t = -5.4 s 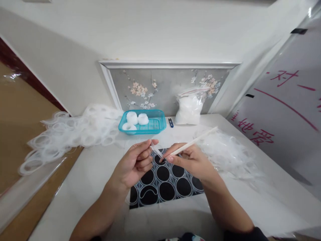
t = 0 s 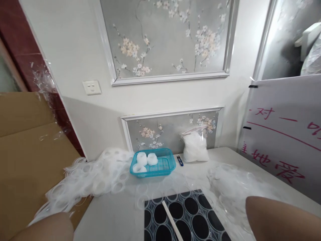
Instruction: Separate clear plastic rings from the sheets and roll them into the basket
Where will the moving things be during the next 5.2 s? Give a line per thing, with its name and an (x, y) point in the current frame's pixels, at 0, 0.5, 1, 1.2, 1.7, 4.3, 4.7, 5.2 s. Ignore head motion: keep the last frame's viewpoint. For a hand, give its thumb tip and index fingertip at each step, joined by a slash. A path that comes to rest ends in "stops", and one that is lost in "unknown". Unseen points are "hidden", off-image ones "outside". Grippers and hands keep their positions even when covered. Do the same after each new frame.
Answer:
white stick tool: (172, 220) (172, 220) (176, 223) (174, 226) (256, 234) (289, 175) (215, 161) (205, 180)
clear plastic sheet of rings: (178, 214) (178, 214) (178, 214) (178, 214) (178, 214) (183, 218) (182, 206) (181, 214)

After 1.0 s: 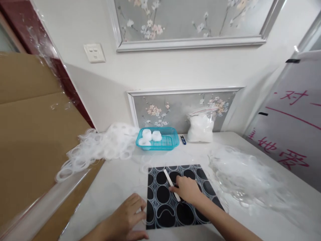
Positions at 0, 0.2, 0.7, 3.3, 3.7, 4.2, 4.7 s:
white stick tool: (172, 185) (170, 186) (240, 198) (301, 155) (217, 140) (203, 156) (161, 175)
clear plastic sheet of rings: (178, 191) (178, 191) (178, 191) (182, 180) (179, 174) (177, 179) (179, 180)
left hand: (150, 239)/(146, 220) (146, 240)/(147, 225) (142, 234)/(136, 232) (126, 129)/(117, 134) (148, 141)/(142, 142) (148, 163)/(149, 162) (150, 204)/(153, 198)
right hand: (171, 185)/(178, 187) (171, 191)/(175, 192) (218, 190)/(228, 203) (242, 130)/(273, 139) (198, 135)/(210, 138) (190, 148)/(188, 153) (152, 181)/(154, 185)

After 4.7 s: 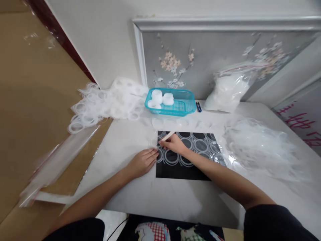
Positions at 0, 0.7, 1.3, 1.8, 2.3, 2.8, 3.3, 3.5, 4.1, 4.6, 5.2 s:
white stick tool: (167, 137) (167, 137) (191, 116) (187, 138) (186, 138) (207, 117) (205, 141) (205, 140) (218, 121) (219, 141) (218, 143)
left hand: (156, 160)/(159, 156) (157, 161)/(161, 156) (156, 161)/(161, 157) (173, 167)/(174, 156) (177, 169)/(177, 155) (177, 177)/(176, 157) (193, 175)/(189, 156) (194, 175)/(189, 155) (193, 182)/(189, 157) (207, 178)/(202, 156) (208, 176)/(201, 156)
right hand: (158, 142)/(160, 145) (160, 144)/(160, 146) (178, 116)/(174, 118) (176, 145)/(175, 147) (176, 145)/(174, 146) (191, 125)/(186, 126) (192, 146)/(188, 146) (192, 146)/(188, 146) (207, 129)/(201, 130) (205, 145)/(201, 147) (206, 147)/(202, 147)

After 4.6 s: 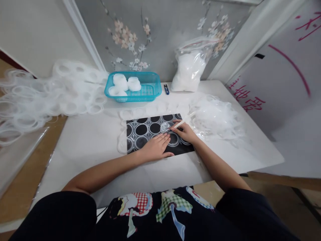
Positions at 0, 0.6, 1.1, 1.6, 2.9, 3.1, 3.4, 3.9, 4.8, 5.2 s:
white stick tool: (182, 123) (181, 124) (201, 115) (198, 122) (157, 129) (136, 132) (136, 134) (137, 135) (156, 132) (157, 134)
left hand: (174, 156)/(170, 138) (175, 155)/(170, 138) (180, 154)/(172, 140) (186, 150)/(181, 135) (154, 179)/(153, 158) (147, 179)/(142, 158) (146, 178)/(140, 158) (146, 178)/(141, 160) (147, 175)/(146, 161) (155, 175)/(151, 160)
right hand: (170, 128)/(168, 130) (172, 129)/(169, 130) (191, 113)/(187, 115) (186, 125)/(184, 127) (145, 142)/(144, 143) (130, 148)/(130, 149) (131, 149)/(130, 151) (131, 149)/(131, 151) (145, 141)/(143, 143) (148, 148)/(147, 149)

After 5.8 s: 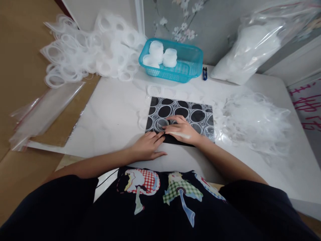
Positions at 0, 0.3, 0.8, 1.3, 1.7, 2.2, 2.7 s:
white stick tool: (178, 135) (215, 97) (198, 120) (218, 109) (212, 129) (214, 130) (212, 137)
left hand: (167, 154)/(165, 137) (166, 155)/(163, 137) (182, 154)/(180, 138) (182, 154)/(179, 138) (193, 156)/(191, 141) (193, 149)/(191, 136) (193, 150)/(190, 138)
right hand: (166, 133)/(163, 135) (186, 102)/(179, 101) (184, 128)/(180, 128) (204, 112)/(196, 112) (202, 131)/(197, 131) (202, 132)/(197, 132) (199, 136)/(194, 136)

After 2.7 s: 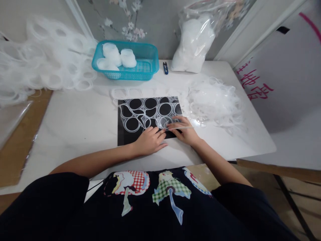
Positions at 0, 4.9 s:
white stick tool: (182, 128) (248, 95)
left hand: (168, 144)/(165, 134) (100, 143)/(108, 140)
right hand: (170, 130)/(167, 131) (213, 86)/(208, 88)

